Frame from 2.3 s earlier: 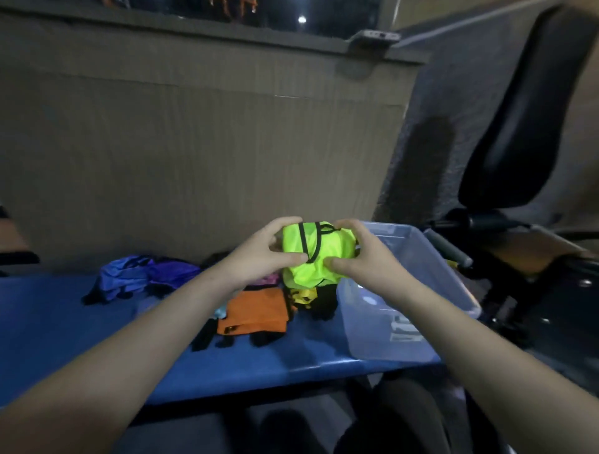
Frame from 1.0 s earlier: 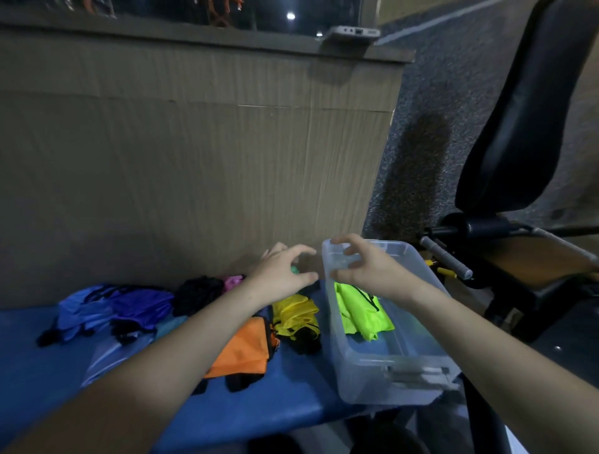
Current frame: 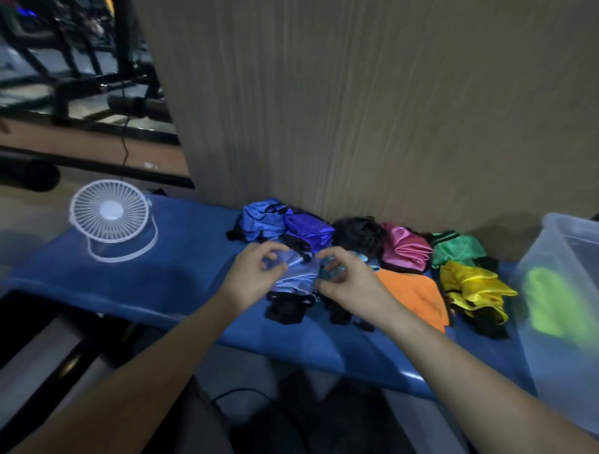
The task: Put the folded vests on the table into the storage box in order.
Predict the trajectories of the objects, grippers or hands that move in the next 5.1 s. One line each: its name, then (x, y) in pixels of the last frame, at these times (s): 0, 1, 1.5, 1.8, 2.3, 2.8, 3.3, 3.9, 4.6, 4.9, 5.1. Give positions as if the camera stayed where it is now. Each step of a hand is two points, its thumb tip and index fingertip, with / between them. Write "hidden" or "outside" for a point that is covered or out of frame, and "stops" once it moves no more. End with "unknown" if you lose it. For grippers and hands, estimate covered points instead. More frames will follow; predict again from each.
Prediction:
pale periwinkle vest: (296, 279) (282, 280) (280, 284) (288, 278) (418, 235) outside (581, 351) stops
light teal vest: (344, 267) (344, 267) (344, 267) (344, 267) (344, 267) (344, 267) (344, 267) (344, 267) (344, 267) (335, 273) (333, 277)
left hand: (282, 268)/(289, 254) (282, 283)/(271, 264) (274, 289)/(269, 262) (284, 284)/(275, 256) (449, 250)/(433, 208) outside outside (556, 282)/(543, 258) (324, 266)/(325, 260) (327, 263)/(326, 250) (334, 271)/(329, 250)
right hand: (318, 287)/(315, 262) (284, 290)/(290, 260) (278, 299)/(288, 264) (285, 296)/(296, 258) (447, 264)/(468, 210) outside outside outside (369, 282)/(373, 258) (340, 278)/(343, 252) (333, 284)/(336, 257)

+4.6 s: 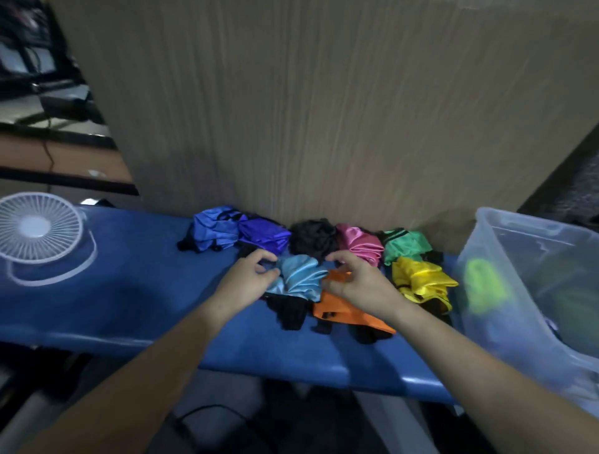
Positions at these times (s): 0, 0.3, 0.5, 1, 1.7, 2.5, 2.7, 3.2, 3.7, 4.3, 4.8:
light teal vest: (299, 279) (291, 277) (289, 281) (284, 265) (540, 238) (527, 325) stops
orange vest: (348, 307) (348, 307) (348, 307) (348, 307) (348, 307) (348, 307) (348, 307) (348, 307) (353, 298) (341, 305) (390, 276)
left hand: (278, 272)/(279, 265) (281, 268)/(281, 254) (289, 276)/(284, 255) (279, 265)/(279, 236) (573, 237)/(572, 197) (591, 284)/(589, 248) (581, 285)/(583, 253) (418, 265)/(422, 246) (333, 291)/(328, 269) (330, 302)/(328, 275) (372, 271)/(371, 237)
right hand: (322, 285)/(325, 260) (296, 282)/(298, 256) (289, 288)/(291, 261) (285, 282)/(279, 244) (567, 259)/(576, 208) outside outside (462, 280)/(462, 248) (373, 310)/(382, 278) (356, 319)/(359, 288) (412, 296)/(414, 256)

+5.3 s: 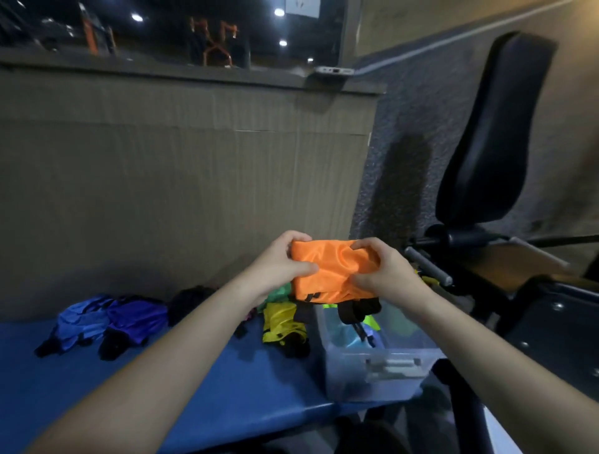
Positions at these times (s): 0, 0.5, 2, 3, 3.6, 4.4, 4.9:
orange vest: (333, 271) (367, 265) (353, 297) stops
royal blue vest: (82, 322) (82, 322) (82, 322) (89, 322) (49, 376) (136, 329) (334, 276)
left hand: (317, 269)/(312, 242) (356, 261)/(351, 241) (141, 320)/(142, 305) (84, 305)/(84, 303) (41, 363)/(30, 364) (125, 315)/(122, 312) (337, 263)/(331, 256)
right hand: (353, 281)/(351, 251) (381, 270)/(383, 249) (182, 321)/(182, 294) (65, 317)/(99, 294) (32, 381)/(42, 336) (123, 344)/(123, 290) (339, 287)/(336, 236)

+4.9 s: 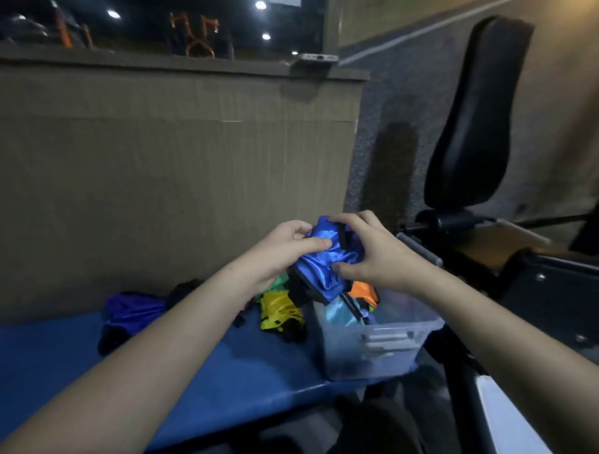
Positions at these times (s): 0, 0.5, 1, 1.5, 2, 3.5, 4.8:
royal blue vest: (328, 259) (363, 282) (387, 316) stops
indigo purple vest: (134, 314) (134, 314) (134, 314) (134, 314) (134, 314) (131, 330) (346, 300)
left hand: (329, 245)/(324, 238) (375, 262)/(374, 262) (363, 276)/(353, 257) (301, 284)/(294, 265) (143, 318)/(143, 309) (112, 333)/(113, 317) (336, 286)/(331, 260)
right hand: (332, 267)/(327, 218) (376, 282)/(368, 240) (373, 300)/(366, 258) (312, 301)/(302, 260) (173, 324)/(175, 293) (122, 344)/(135, 313) (355, 297)/(357, 272)

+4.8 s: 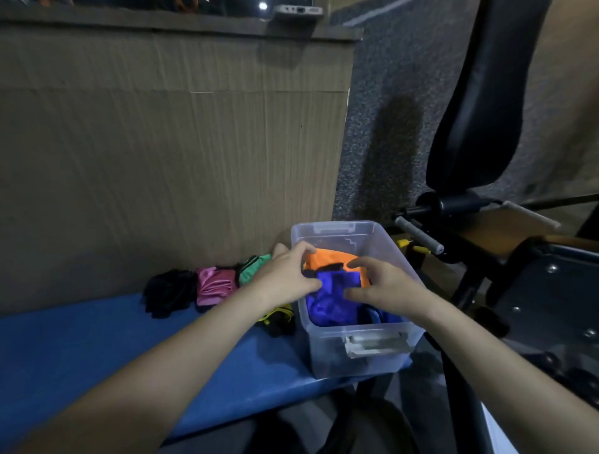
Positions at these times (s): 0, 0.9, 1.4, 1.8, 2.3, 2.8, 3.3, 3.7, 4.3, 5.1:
black vest: (170, 292) (170, 292) (170, 292) (173, 296) (160, 311) (205, 276) (345, 258) (368, 246) (363, 266) (363, 266)
left hand: (321, 281)/(317, 251) (203, 301)/(204, 290) (138, 280)/(140, 269) (163, 288)/(165, 282) (148, 312)/(145, 296) (189, 276)/(183, 256) (332, 261)/(336, 238) (361, 243)/(366, 222) (343, 247)/(344, 231) (178, 281)/(179, 272)
right hand: (342, 293)/(346, 264) (216, 298)/(216, 269) (158, 294)/(176, 269) (162, 284)/(177, 273) (157, 316)/(157, 299) (194, 283)/(197, 256) (350, 263)/(355, 239) (381, 244)/(382, 223) (363, 245)/(360, 225) (212, 282)/(207, 264)

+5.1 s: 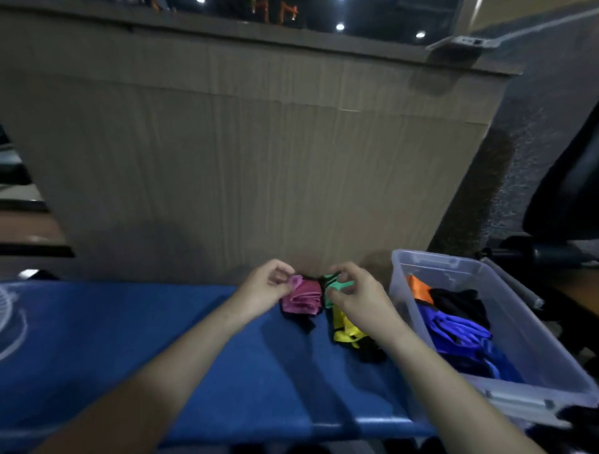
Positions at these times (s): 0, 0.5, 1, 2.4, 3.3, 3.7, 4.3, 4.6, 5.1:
pink vest: (302, 297) (300, 293) (298, 299) (465, 266) (433, 284) stops
left hand: (291, 287)/(294, 278) (286, 290)/(285, 278) (300, 297)/(299, 282) (456, 264)/(452, 234) (381, 277)/(379, 257) (330, 308)/(329, 291) (351, 312)/(349, 302) (348, 330)/(352, 310) (344, 320)/(347, 292)
right hand: (330, 296)/(326, 277) (302, 298)/(310, 285) (300, 308)/(301, 296) (465, 276)/(470, 254) (413, 277)/(413, 255) (351, 314)/(357, 292) (356, 313)/(365, 300) (355, 334)/(357, 313) (353, 331)/(357, 299)

